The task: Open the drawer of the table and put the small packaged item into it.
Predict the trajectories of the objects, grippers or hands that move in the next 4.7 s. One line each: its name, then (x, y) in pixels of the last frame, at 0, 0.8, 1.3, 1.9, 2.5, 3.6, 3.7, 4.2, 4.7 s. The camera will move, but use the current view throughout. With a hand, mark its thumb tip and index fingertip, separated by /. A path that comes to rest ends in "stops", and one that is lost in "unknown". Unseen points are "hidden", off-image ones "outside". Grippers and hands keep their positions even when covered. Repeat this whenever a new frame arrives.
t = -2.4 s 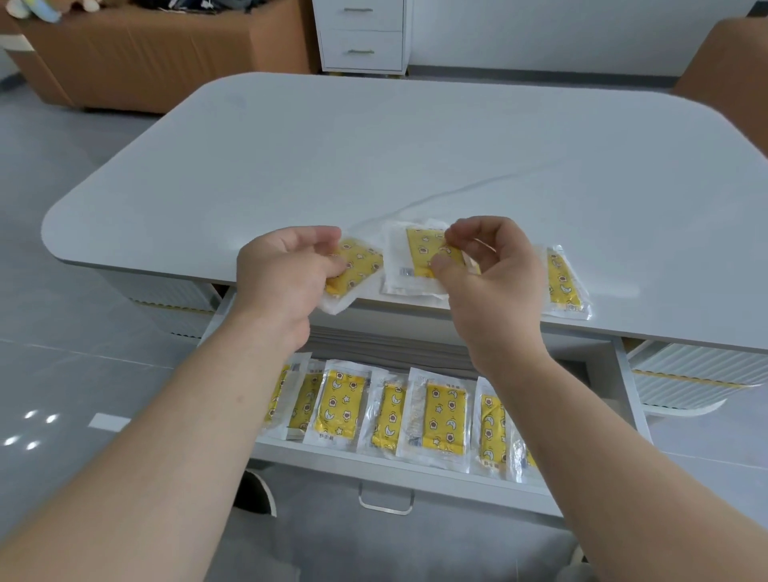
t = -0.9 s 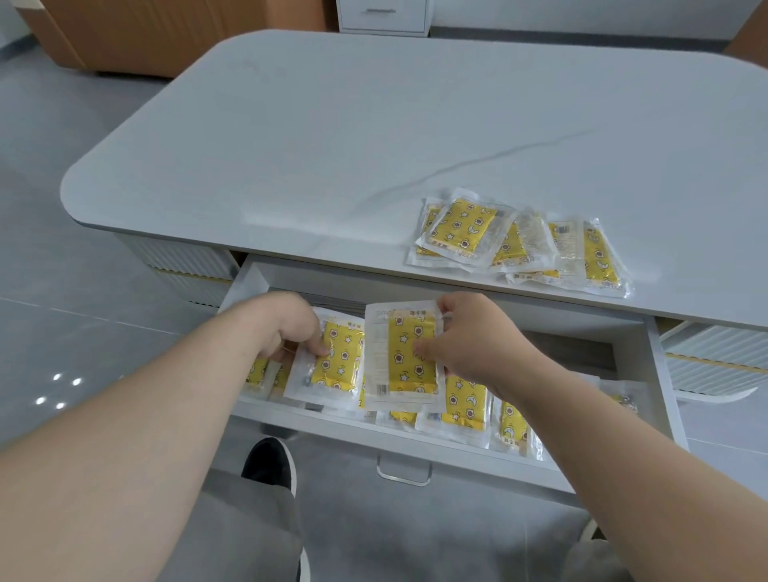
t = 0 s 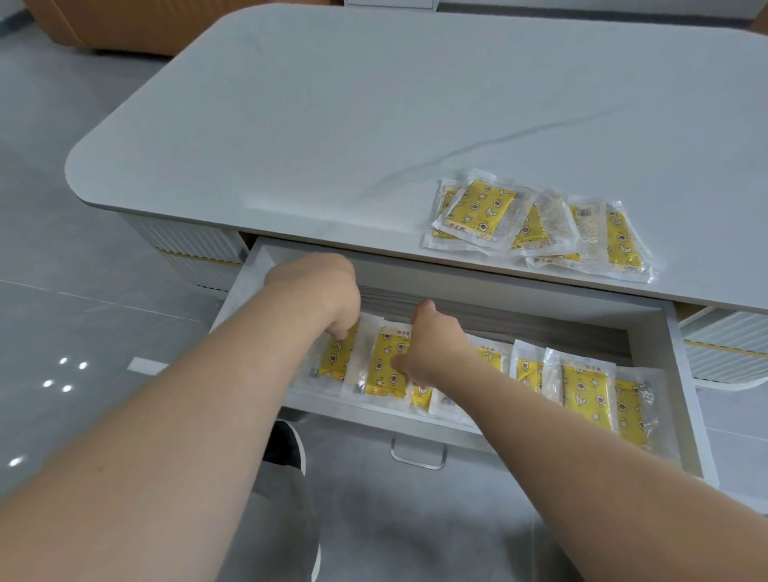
yellow packet in clear wrapper: (388, 364) (406, 376) stops
yellow packet in clear wrapper: (481, 209) (481, 209) (496, 199) (478, 196) (468, 198) (423, 367) (430, 371) stops
yellow packet in clear wrapper: (534, 228) (534, 228) (539, 218) (526, 222) (534, 214) (549, 217) (541, 224) (533, 336) (509, 391)
left hand: (338, 333)/(327, 304) (472, 216)/(453, 216) (518, 211)/(468, 198) (483, 226)/(455, 172) (463, 196)/(468, 189) (419, 373)/(405, 347) (426, 381)/(408, 357) (425, 332)/(424, 326) (449, 301)/(443, 295)
right hand: (407, 358)/(421, 318) (517, 251)/(541, 281) (537, 208)/(568, 230) (548, 233)/(561, 214) (572, 227)/(555, 191) (544, 234)/(555, 213) (537, 239)/(550, 218) (543, 351)/(539, 321) (518, 393)/(550, 411)

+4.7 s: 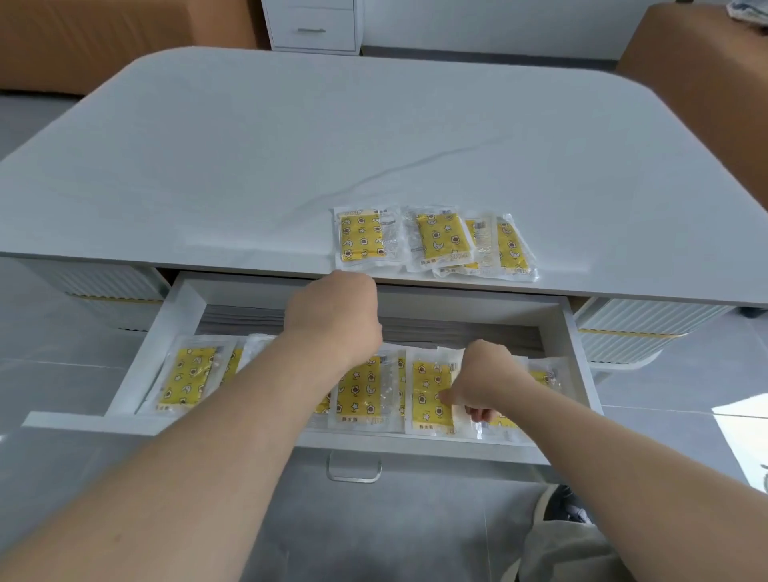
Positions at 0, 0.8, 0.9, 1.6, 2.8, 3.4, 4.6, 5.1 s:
yellow packet in clear wrapper: (432, 394) (448, 390) stops
yellow packet in clear wrapper: (362, 236) (362, 236) (372, 227) (368, 228) (235, 346) (214, 377) hidden (229, 369)
yellow packet in clear wrapper: (442, 238) (442, 238) (442, 238) (442, 223) (321, 309) (298, 342) (381, 386) (381, 386)
left hand: (365, 315)/(360, 309) (392, 256)/(369, 230) (397, 247)/(374, 217) (386, 240)/(332, 238) (235, 350)/(230, 348) (219, 366)/(183, 358) (287, 306)/(286, 302) (446, 272)/(449, 242)
right hand: (443, 394)/(469, 406) (459, 223)/(477, 239) (457, 216)/(477, 232) (430, 237)/(469, 225) (322, 308)/(325, 293) (312, 334)/(313, 319) (333, 335)/(357, 358) (505, 248)/(521, 257)

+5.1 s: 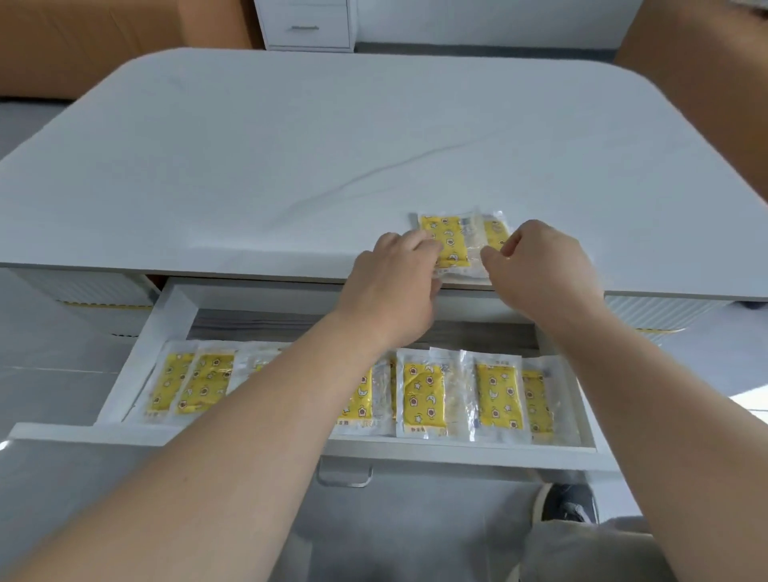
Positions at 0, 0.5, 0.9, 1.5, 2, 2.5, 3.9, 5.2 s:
white table drawer: (360, 378) (360, 378) (360, 378) (360, 378) (360, 378) (360, 378) (360, 378) (365, 311)
yellow packet in clear wrapper: (444, 240) (418, 249) (424, 246) (427, 272) (383, 379) (390, 390) (397, 395) hidden
yellow packet in clear wrapper: (496, 234) (484, 240) (483, 237) (488, 239) (481, 241) (486, 255) hidden hidden
left hand: (433, 272)/(437, 242) (431, 258)/(405, 247) (409, 269)/(385, 225) (424, 267)/(415, 275) (389, 378)/(362, 380) (401, 380)/(371, 346) (393, 490)/(435, 336) (374, 307)/(393, 215)
right hand: (493, 246)/(511, 256) (483, 245)/(516, 252) (483, 256)/(518, 238) (503, 263)/(513, 222) (495, 255)/(499, 230) (473, 274)/(487, 226) (461, 500)/(460, 418) (462, 301)/(478, 234)

